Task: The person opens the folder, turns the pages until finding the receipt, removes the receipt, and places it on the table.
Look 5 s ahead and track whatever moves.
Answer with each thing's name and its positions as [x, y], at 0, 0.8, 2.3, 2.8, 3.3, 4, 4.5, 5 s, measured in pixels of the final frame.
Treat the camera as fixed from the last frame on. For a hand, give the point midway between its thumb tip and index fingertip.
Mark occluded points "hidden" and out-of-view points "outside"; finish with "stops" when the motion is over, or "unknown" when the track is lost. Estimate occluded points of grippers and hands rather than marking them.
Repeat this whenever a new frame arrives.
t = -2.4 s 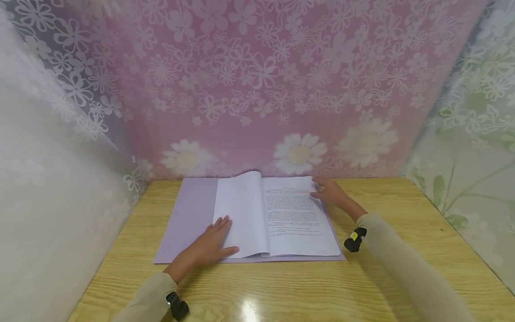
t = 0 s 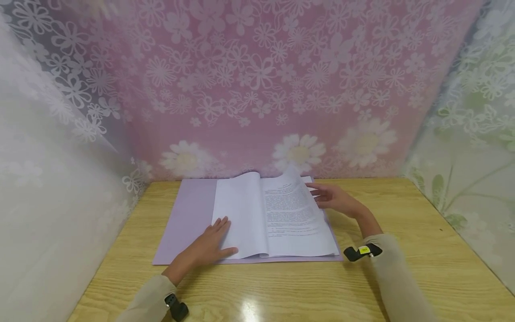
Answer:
white page with printed paragraphs: [294, 215] [285, 215] [243, 214] [241, 216] stops
right hand: [314, 194] [298, 203] [269, 224] [265, 226] [266, 226] [303, 181] [311, 180] [309, 180]

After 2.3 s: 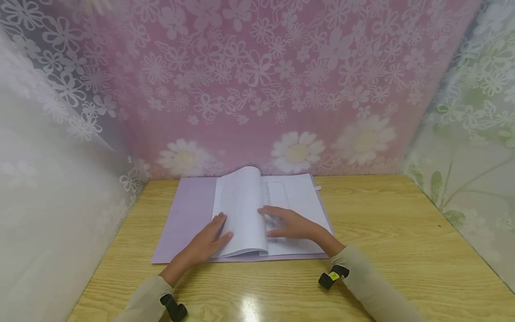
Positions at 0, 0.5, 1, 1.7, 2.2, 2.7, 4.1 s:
left hand: [235, 223] [237, 228] [237, 230] [235, 233] [234, 233] unknown
right hand: [268, 222] [264, 225] [265, 224] [302, 179] stops

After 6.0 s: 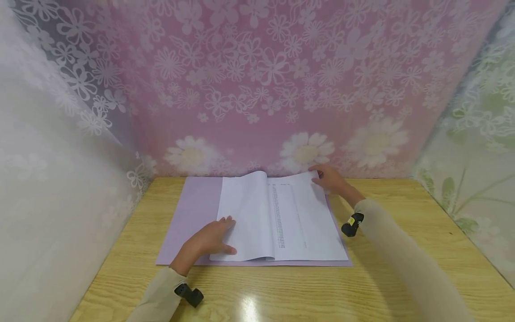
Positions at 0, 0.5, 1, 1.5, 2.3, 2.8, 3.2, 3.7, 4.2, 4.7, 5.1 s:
white page with printed table: [303, 216] [303, 214] [298, 216] [282, 210] [261, 204] [275, 206] [271, 205] [255, 212] [246, 215] stops
right hand: [315, 174] [324, 182] [316, 207] [297, 212] [287, 219] [291, 205] [288, 206] [283, 217] [274, 223] [271, 225] [279, 208]

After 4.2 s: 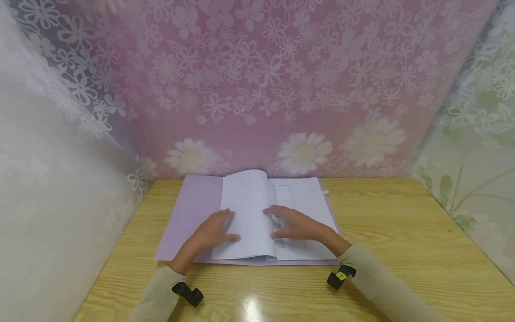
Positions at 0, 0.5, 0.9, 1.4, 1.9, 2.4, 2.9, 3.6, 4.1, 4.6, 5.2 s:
left hand: [243, 224] [248, 235] [248, 235] unknown
right hand: [273, 223] [270, 225] [278, 207] [310, 181] [316, 181] stops

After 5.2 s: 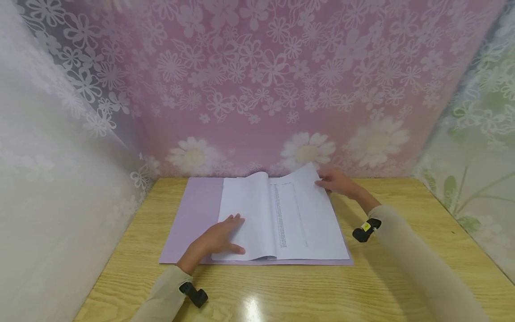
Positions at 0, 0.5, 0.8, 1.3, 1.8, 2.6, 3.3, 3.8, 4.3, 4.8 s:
white page with printed table: [304, 215] [303, 214] [295, 216] [278, 211] [269, 214] [254, 214] [248, 216] stops
left hand: [250, 234] [250, 234] [250, 234] [249, 231] [248, 218] [252, 222] [254, 227] [253, 231] unknown
right hand: [319, 180] [321, 194] [310, 204] [296, 215] [292, 222] [281, 225] [273, 230] [276, 221] [303, 184] [315, 181]

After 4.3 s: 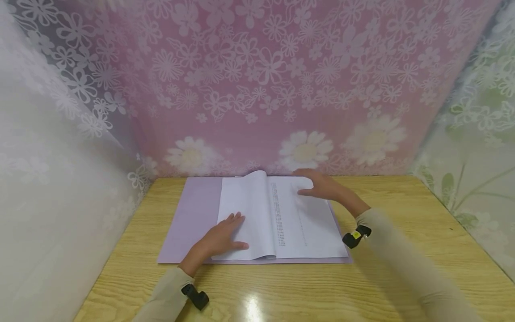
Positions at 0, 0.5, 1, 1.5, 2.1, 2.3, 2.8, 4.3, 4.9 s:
white page with printed table: [303, 216] [303, 216] [303, 216] [303, 216] [303, 215] [304, 215] [303, 214] [297, 214] [291, 210]
right hand: [301, 183] [314, 180] [315, 179] [316, 179] [316, 176] [316, 176] [320, 174] [315, 205] [304, 211]

